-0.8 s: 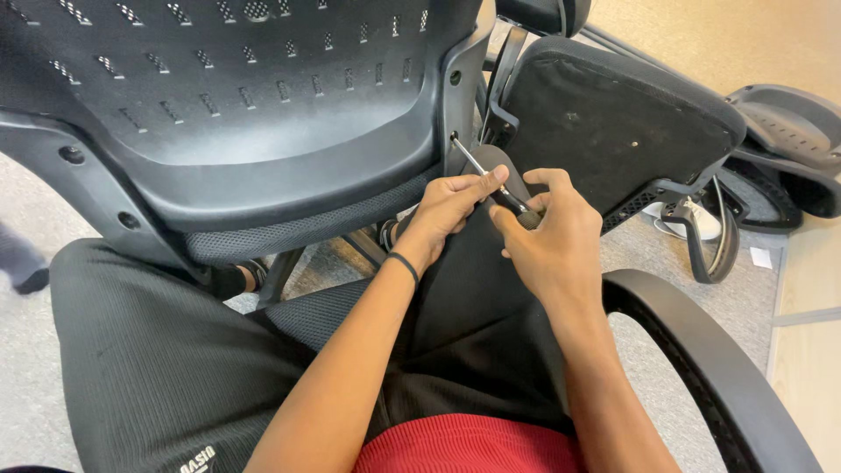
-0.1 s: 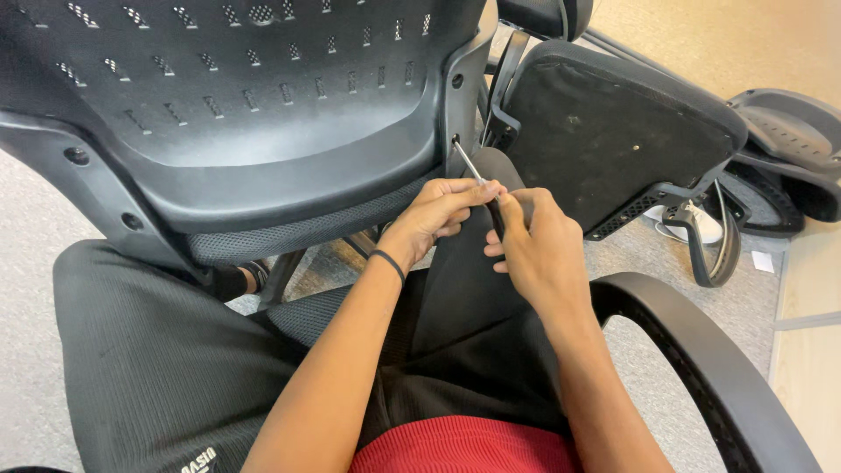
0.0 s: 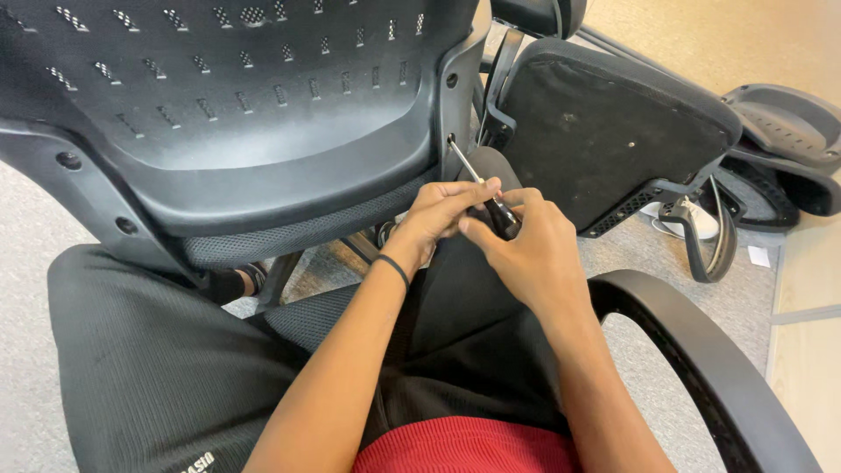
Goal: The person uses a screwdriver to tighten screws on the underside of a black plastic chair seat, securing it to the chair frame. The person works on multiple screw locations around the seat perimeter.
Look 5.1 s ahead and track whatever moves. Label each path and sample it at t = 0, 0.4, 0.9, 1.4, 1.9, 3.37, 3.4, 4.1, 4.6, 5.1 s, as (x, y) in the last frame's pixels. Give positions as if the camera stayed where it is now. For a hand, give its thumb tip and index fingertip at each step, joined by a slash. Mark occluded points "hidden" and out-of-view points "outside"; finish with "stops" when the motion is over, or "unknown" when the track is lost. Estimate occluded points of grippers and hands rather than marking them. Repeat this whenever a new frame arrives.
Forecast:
right hand: (475, 211)/(510, 188) (497, 199)/(517, 192) (487, 207)/(524, 177) (485, 213)/(511, 189) (486, 214)/(514, 190) (496, 205)/(533, 180) (502, 199)/(538, 180) (482, 203)/(505, 185) (485, 213)/(517, 180) (497, 202)/(524, 177)

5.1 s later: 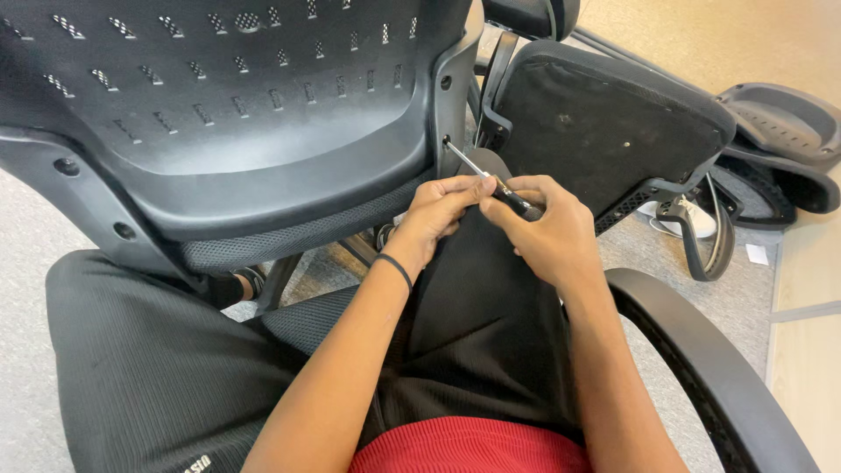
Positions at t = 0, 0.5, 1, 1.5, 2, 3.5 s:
black-handled screwdriver: (491, 181) (487, 185) (485, 184) (481, 191) (483, 188) (472, 192)
left hand: (489, 183)/(494, 188) (491, 181)/(491, 195) (491, 183)/(487, 208) (488, 188)/(490, 200) (490, 194)/(490, 207) (490, 181)/(467, 211)
right hand: (490, 201)/(516, 175) (496, 199)/(515, 190) (491, 197)/(505, 192) (483, 208)/(495, 193) (507, 196)/(505, 195) (476, 222)/(503, 183)

